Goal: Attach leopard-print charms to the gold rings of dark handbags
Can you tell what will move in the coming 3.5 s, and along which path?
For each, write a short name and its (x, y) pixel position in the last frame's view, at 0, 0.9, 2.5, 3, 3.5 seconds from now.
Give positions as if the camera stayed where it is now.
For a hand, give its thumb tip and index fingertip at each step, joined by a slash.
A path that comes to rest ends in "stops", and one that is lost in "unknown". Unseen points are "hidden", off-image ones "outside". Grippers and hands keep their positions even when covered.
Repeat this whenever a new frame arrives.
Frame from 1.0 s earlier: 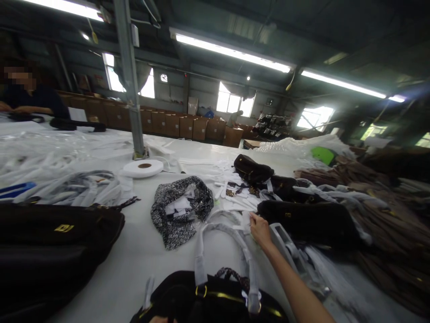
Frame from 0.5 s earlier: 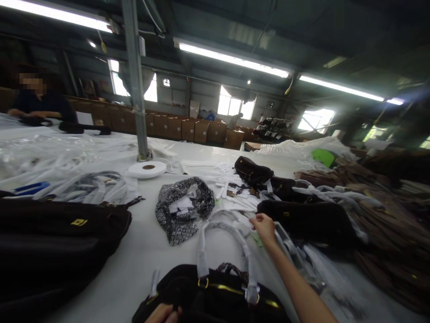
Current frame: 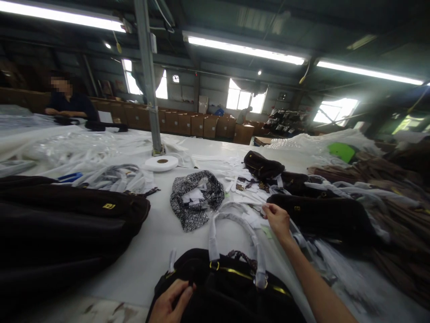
white protective paper strip: (259, 211) (200, 250) (189, 280) (186, 281) (182, 281)
right hand: (261, 206)/(261, 208) (194, 259)/(193, 261) (186, 288)/(185, 293) unknown

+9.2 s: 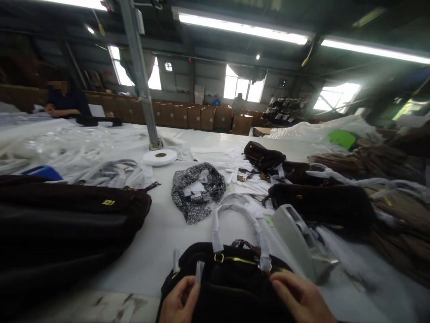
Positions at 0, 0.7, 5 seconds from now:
white protective paper strip: hidden (197, 273) (175, 269)
right hand: (277, 285)/(273, 286) (201, 281)/(204, 294) (265, 251)/(252, 244)

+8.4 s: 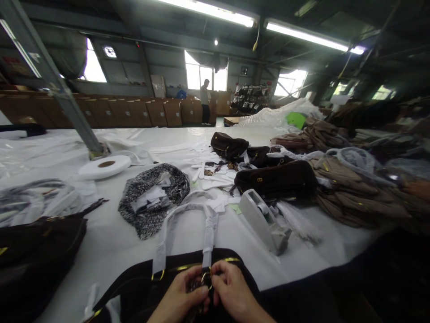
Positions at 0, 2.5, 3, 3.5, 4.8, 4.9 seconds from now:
leopard-print charm with gold ring: (200, 288) (205, 300) (201, 307) (203, 292) (199, 285) (200, 292)
left hand: (212, 288)/(214, 271) (207, 279)/(209, 275) (201, 273)/(206, 292) (214, 289)/(209, 279) (204, 279)/(203, 278) (204, 280)/(202, 285)

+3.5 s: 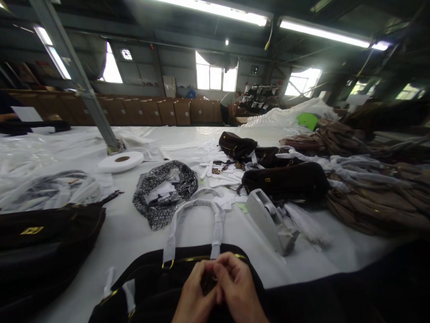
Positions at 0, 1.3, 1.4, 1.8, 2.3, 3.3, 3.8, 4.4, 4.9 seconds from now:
leopard-print charm with gold ring: (210, 282) (206, 276) (206, 282) (206, 288) (206, 291) (211, 275) (209, 277) (213, 271) (209, 276)
left hand: (220, 281)/(215, 271) (211, 271)/(209, 270) (211, 272)/(209, 277) (211, 267)/(211, 276) (210, 262)/(211, 265) (217, 268)/(216, 261) (215, 252)/(213, 251) (224, 240)/(223, 246) (222, 243)/(223, 246)
right hand: (217, 263)/(213, 269) (238, 258)/(232, 268) (238, 257)/(233, 268) (232, 256)/(228, 264) (224, 256)/(219, 262) (235, 263)/(229, 270) (234, 263)/(229, 268) stops

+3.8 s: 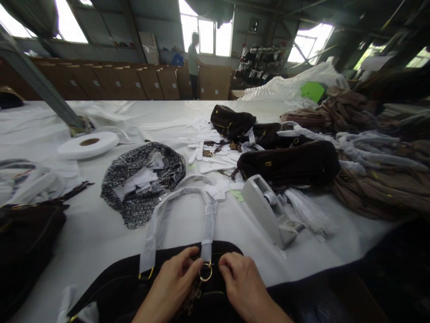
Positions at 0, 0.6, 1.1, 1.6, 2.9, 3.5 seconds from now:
leopard-print charm with gold ring: (196, 289) (199, 285) (195, 291) (193, 292) (195, 295) (195, 302)
left hand: (203, 258)/(202, 253) (215, 244)/(213, 250) (211, 248)/(214, 249) (208, 248)/(211, 248) (204, 256)/(201, 267) (199, 257)/(197, 272)
right hand: (227, 266)/(221, 273) (230, 265)/(224, 274) (227, 265)/(222, 276) (225, 265)/(219, 275) (218, 263)/(212, 277) (223, 270)/(213, 268)

